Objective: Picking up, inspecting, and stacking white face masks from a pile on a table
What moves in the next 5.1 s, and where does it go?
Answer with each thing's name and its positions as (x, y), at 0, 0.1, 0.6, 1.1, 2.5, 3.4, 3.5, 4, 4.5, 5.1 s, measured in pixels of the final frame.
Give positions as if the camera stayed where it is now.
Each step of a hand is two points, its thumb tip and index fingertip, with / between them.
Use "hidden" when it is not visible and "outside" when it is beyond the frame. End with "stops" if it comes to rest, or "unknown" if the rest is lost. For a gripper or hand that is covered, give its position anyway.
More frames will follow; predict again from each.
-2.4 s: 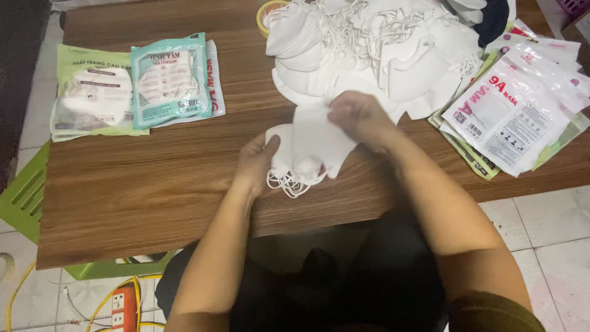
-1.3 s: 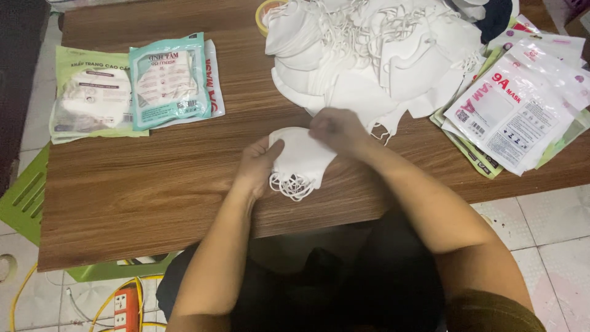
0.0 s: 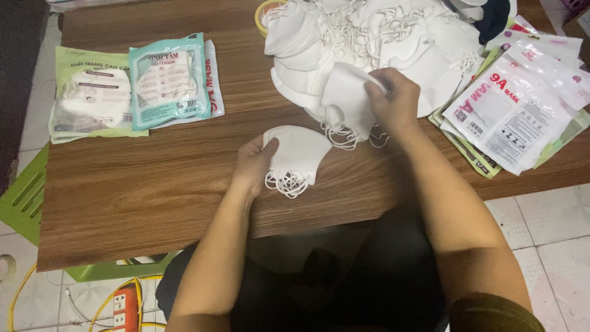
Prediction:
white face mask: (348, 100) (341, 96) (303, 151) (301, 154) hidden hidden hidden hidden hidden hidden
white face mask: hidden hidden hidden (355, 103) (346, 105) (301, 151) (301, 152) hidden hidden hidden
white face mask: hidden hidden hidden hidden hidden hidden (351, 96) (348, 100) (346, 103) (302, 148)
right hand: (368, 84)/(370, 77) (364, 85)/(368, 75) (309, 142)/(312, 127) (303, 146)/(306, 133) (369, 88)/(370, 83) (312, 136)/(311, 129) (311, 138)/(310, 129) (360, 104)/(365, 79) (368, 86)/(369, 80) (317, 129)/(315, 122)

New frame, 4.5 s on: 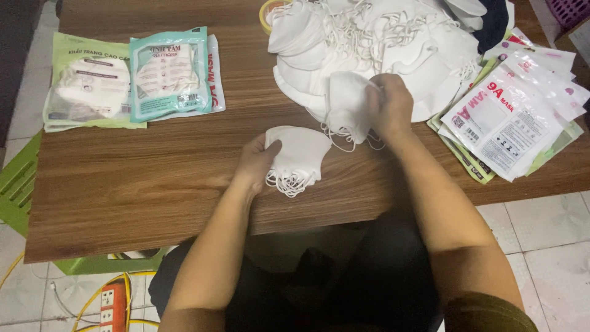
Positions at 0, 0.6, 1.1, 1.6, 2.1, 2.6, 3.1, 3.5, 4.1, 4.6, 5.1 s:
white face mask: (350, 104) (305, 148) hidden hidden hidden hidden hidden hidden hidden hidden hidden
white face mask: hidden hidden (346, 107) (348, 110) (352, 106) (313, 145) (302, 152) hidden hidden hidden hidden
white face mask: hidden hidden hidden hidden hidden hidden hidden (339, 104) (347, 110) (308, 149) (305, 147)
left hand: (283, 140)/(284, 135) (288, 137)/(289, 132) (285, 138)/(286, 135) (285, 139)/(286, 134) (284, 138)/(286, 135) (286, 137)/(286, 134) (287, 147)/(272, 116) (284, 151)/(294, 138) (279, 146)/(290, 140) (289, 130)/(294, 132) (283, 136)/(284, 132)
right hand: (372, 88)/(373, 83) (320, 129)/(319, 122) (357, 105)/(359, 91) (368, 104)/(371, 94) (379, 87)/(378, 81) (328, 128)/(327, 124) (316, 136)/(315, 129) (345, 109)/(345, 96) (367, 106)/(364, 101) (321, 134)/(320, 123) (357, 115)/(359, 89)

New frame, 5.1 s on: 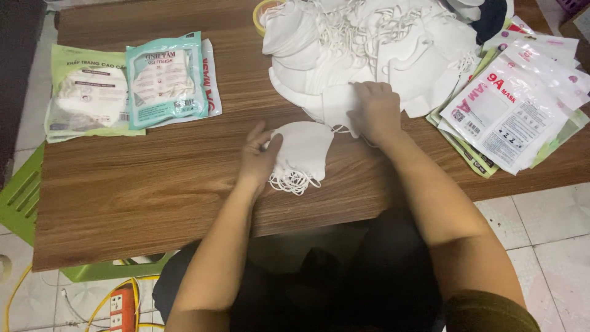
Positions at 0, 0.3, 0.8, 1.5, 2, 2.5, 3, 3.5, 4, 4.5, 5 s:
stack of white face masks: (300, 157) (292, 165) (292, 165) (292, 165) (292, 165) (289, 160) (339, 110) (341, 108) stops
stack of white face masks: hidden (292, 134) (285, 134) (294, 141) (267, 120) (222, 115) (276, 138) (274, 142) (289, 149) (291, 144) (282, 139)
white face mask: (339, 103) (340, 106) (333, 103) (299, 140) hidden hidden hidden hidden hidden hidden hidden
white face mask: hidden hidden hidden hidden hidden hidden hidden (316, 120) (292, 147) (293, 142) hidden
left hand: (279, 137)/(280, 133) (268, 127)/(275, 120) (256, 122)/(263, 113) (266, 127)/(274, 118) (229, 115)/(232, 106) (187, 114)/(192, 104) (248, 126)/(253, 120) (257, 126)/(261, 120) (272, 132)/(277, 126) (281, 137)/(280, 123) (267, 134)/(265, 122)
right hand: (354, 113)/(354, 87) (354, 113)/(360, 85) (348, 92)/(348, 84) (310, 121)/(308, 119) (312, 112)/(313, 107) (295, 162)/(302, 130) (360, 109)/(363, 79) (334, 111)/(331, 102) (303, 131)/(303, 126) (300, 133)/(302, 125) (352, 108)/(355, 85)

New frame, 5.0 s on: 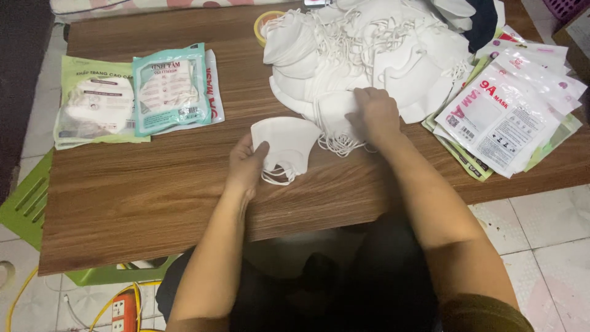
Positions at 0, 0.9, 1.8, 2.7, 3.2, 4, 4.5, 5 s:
stack of white face masks: (284, 146) (280, 148) (288, 152) (278, 151) (293, 155) (288, 152) (285, 150) (284, 150)
white face mask: (339, 113) (334, 109) (291, 148) hidden hidden hidden hidden hidden
white face mask: hidden hidden hidden (321, 130) (297, 150) hidden hidden hidden
right hand: (352, 115)/(355, 93) (356, 94)/(361, 86) (325, 117)/(326, 112) (330, 122)/(333, 115) (306, 141)/(311, 134) (351, 119)/(356, 93) (353, 117)/(357, 96) (363, 106)/(361, 100)

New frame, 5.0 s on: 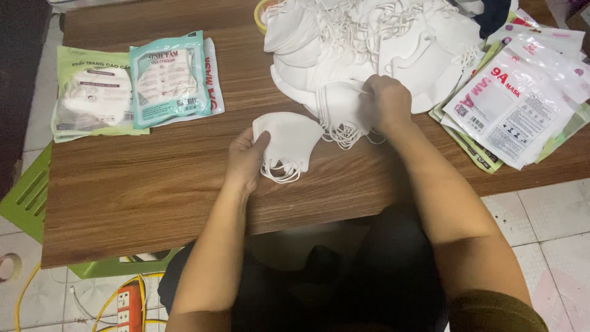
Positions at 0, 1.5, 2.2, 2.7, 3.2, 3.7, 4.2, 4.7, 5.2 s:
white face mask: (348, 104) (297, 139) hidden hidden hidden hidden hidden hidden hidden
white face mask: hidden hidden (343, 106) (311, 137) (299, 145) hidden hidden hidden hidden
white face mask: hidden hidden hidden hidden hidden (341, 103) (342, 93) (297, 140) (294, 144)
left hand: (269, 130)/(271, 125) (274, 131)/(276, 126) (268, 130)/(269, 125) (275, 131)/(275, 123) (283, 137)/(283, 129) (275, 133)/(275, 127) (268, 132)/(269, 125) (273, 132)/(274, 125) (263, 130)/(270, 126)
right hand: (368, 95)/(367, 89) (322, 106)/(325, 94) (357, 93)/(354, 84) (321, 116)/(316, 112) (308, 130)/(307, 122) (357, 107)/(356, 80) (366, 75)/(367, 73) (313, 126)/(313, 120) (307, 127)/(308, 121)

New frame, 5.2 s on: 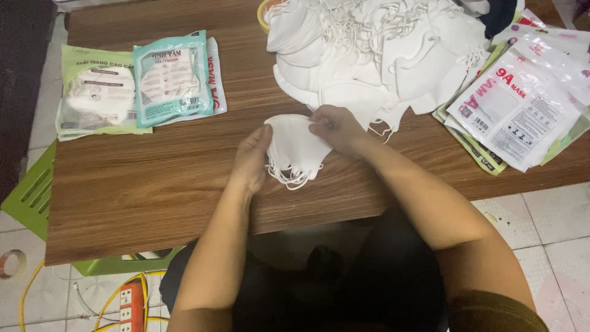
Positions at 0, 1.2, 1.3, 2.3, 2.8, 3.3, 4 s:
stack of white face masks: (296, 147) (293, 144) (293, 144) (294, 147) (296, 150) (277, 148) (283, 141)
white face mask: hidden (347, 103) (347, 103) (305, 139) (299, 145) hidden hidden
left hand: (267, 129)/(274, 125) (276, 131)/(275, 124) (275, 132)/(274, 125) (278, 132)/(278, 124) (271, 127)/(278, 125) (262, 136)/(245, 122) (245, 120)/(263, 116)
right hand: (311, 126)/(312, 120) (369, 100)/(367, 87) (372, 99)/(369, 86) (320, 117)/(322, 115) (317, 126)/(316, 122) (309, 156)/(287, 123) (294, 159)/(294, 134)

